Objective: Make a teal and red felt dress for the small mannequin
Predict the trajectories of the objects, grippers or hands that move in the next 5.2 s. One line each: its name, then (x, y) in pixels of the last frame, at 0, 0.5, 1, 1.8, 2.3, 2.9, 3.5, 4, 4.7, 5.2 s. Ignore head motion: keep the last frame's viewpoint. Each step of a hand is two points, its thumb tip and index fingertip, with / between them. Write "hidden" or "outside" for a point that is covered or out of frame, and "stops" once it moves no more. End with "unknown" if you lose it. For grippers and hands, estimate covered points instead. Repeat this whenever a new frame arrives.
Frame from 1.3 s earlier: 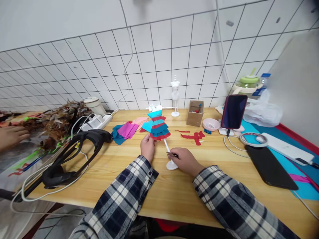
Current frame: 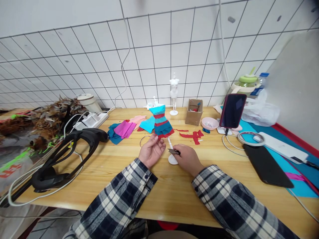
small mannequin in teal and red dress: (161, 124) (162, 123) (162, 123) (163, 123) (165, 121) (169, 124) (163, 122) (167, 125) (174, 129) (176, 131)
black thread snips: (174, 152) (175, 151) (175, 151) (175, 151) (176, 150) (177, 152) (180, 147) (191, 142) (199, 137) (198, 138)
left hand: (158, 137)/(156, 136) (159, 137)/(156, 135) (159, 137)/(156, 135) (159, 137)/(157, 136) (167, 142)/(167, 137) (170, 143)/(173, 142) (167, 141)/(167, 138) (167, 140)/(166, 138) (172, 144)/(171, 141) (172, 145)/(172, 142)
right hand: (173, 152)/(174, 155) (172, 152)/(174, 155) (172, 152)/(174, 155) (174, 151)/(174, 154) (172, 150)/(172, 154) (169, 153)/(167, 160) (174, 146)/(169, 147) (182, 140)/(181, 142) (187, 137)/(185, 136) (185, 139)/(185, 138)

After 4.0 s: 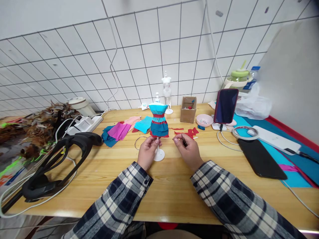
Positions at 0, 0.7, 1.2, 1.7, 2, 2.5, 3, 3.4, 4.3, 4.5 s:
small mannequin in teal and red dress: (159, 125) (166, 128) (169, 130) (163, 126) (161, 125) (166, 125) (168, 132) (171, 134) stops
black thread snips: (184, 141) (191, 136) (190, 136) (188, 137) (186, 138) (189, 133) (183, 136) stops
left hand: (160, 140)/(159, 138) (165, 144)/(164, 141) (165, 145)/(165, 142) (163, 142)/(162, 140) (161, 141)/(160, 140) (160, 142)/(162, 140) (154, 146)/(157, 144) (156, 148)/(160, 146) stops
right hand: (175, 139)/(174, 141) (179, 136)/(178, 135) (176, 138)/(178, 137) (176, 139)/(175, 143) (178, 138)/(177, 140) (193, 131)/(186, 133) (186, 132)/(185, 141) stops

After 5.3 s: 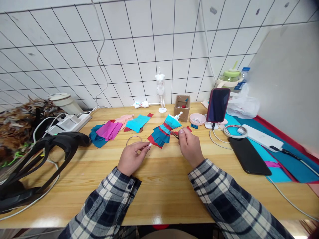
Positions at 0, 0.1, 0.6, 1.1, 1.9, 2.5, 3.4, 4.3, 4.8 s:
small mannequin in teal and red dress: (163, 132) (163, 132) (163, 132) (164, 132) (164, 132) (161, 130) (154, 128) (161, 141) (155, 143)
black thread snips: (177, 136) (177, 136) (177, 136) (177, 136) (177, 134) (177, 139) (178, 138) (188, 132) (178, 140)
left hand: (150, 147)/(151, 145) (150, 147)/(151, 144) (150, 147)/(151, 145) (150, 148)/(151, 145) (150, 148)/(151, 146) (150, 147)/(149, 143) (151, 145)/(151, 151) (140, 145)/(145, 141) (134, 146)/(138, 144)
right hand: (181, 131)/(178, 138) (181, 131)/(179, 138) (181, 131)/(178, 138) (180, 130)/(177, 138) (177, 130)/(176, 138) (180, 132)/(177, 139) (182, 132)/(176, 138) (181, 136)/(183, 128) (176, 143)/(176, 136)

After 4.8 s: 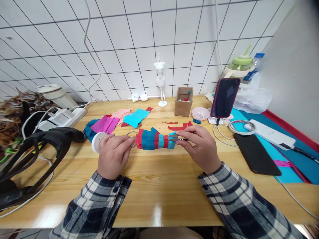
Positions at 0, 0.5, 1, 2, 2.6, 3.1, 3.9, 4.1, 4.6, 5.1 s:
small mannequin in teal and red dress: (154, 140) (154, 140) (155, 140) (155, 140) (155, 140) (155, 140) (153, 139) (151, 136) (147, 129) (152, 132)
black thread snips: (179, 138) (179, 139) (177, 140) (176, 141) (177, 140) (177, 140) (189, 134) (196, 128) (198, 125) (182, 136)
left hand: (130, 143)/(134, 141) (130, 144)/(135, 142) (132, 144)/(136, 142) (133, 144)/(137, 142) (133, 144)/(137, 141) (134, 144)/(138, 141) (134, 143)/(136, 140) (135, 144)/(136, 141) (135, 144)/(138, 143) (140, 145)/(141, 142)
right hand: (177, 141)/(177, 134) (176, 143)/(177, 137) (175, 142)/(178, 140) (175, 142)/(177, 140) (175, 142)/(176, 139) (175, 141)/(176, 139) (184, 135)/(183, 129) (202, 126)/(193, 131) (193, 128)/(193, 123) (179, 140)/(179, 134)

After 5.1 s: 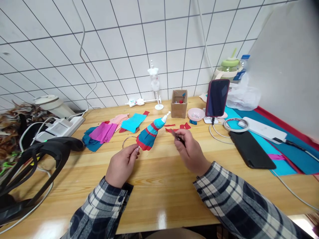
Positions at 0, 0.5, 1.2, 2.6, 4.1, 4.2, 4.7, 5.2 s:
small mannequin in teal and red dress: (150, 135) (155, 139) (156, 139) (154, 136) (156, 137) (154, 136) (155, 138) (142, 137)
black thread snips: (178, 137) (173, 142) (171, 141) (173, 140) (175, 140) (176, 141) (173, 144) (174, 143)
right hand: (176, 141)/(175, 135) (167, 148)/(171, 141) (168, 147)/(171, 141) (170, 145)/(172, 140) (173, 145)/(174, 138) (173, 146)/(175, 138) (169, 149)/(171, 140) (170, 148)/(172, 140)

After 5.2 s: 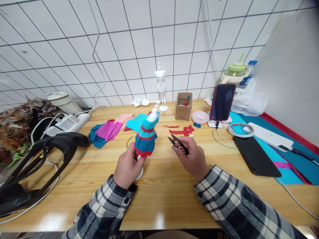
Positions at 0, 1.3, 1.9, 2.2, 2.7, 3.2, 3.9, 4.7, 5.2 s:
small mannequin in teal and red dress: (147, 136) (154, 133) (157, 135) (161, 137) stops
black thread snips: (178, 144) (181, 143) (176, 146) (175, 146) (174, 146) (173, 148) (174, 147) (177, 147) (177, 146)
left hand: (145, 153)/(143, 151) (145, 154)/(149, 158) (152, 155)/(153, 159) (155, 158)/(155, 162) (156, 160)/(155, 163) (156, 160)/(156, 163) (156, 159)/(155, 162) stops
right hand: (174, 148)/(176, 141) (177, 146)/(178, 139) (172, 151)/(172, 143) (172, 150)/(172, 142) (172, 149)/(171, 143) (172, 150)/(171, 145) (173, 150)/(171, 144) (175, 150)/(174, 144) (176, 149)/(174, 144)

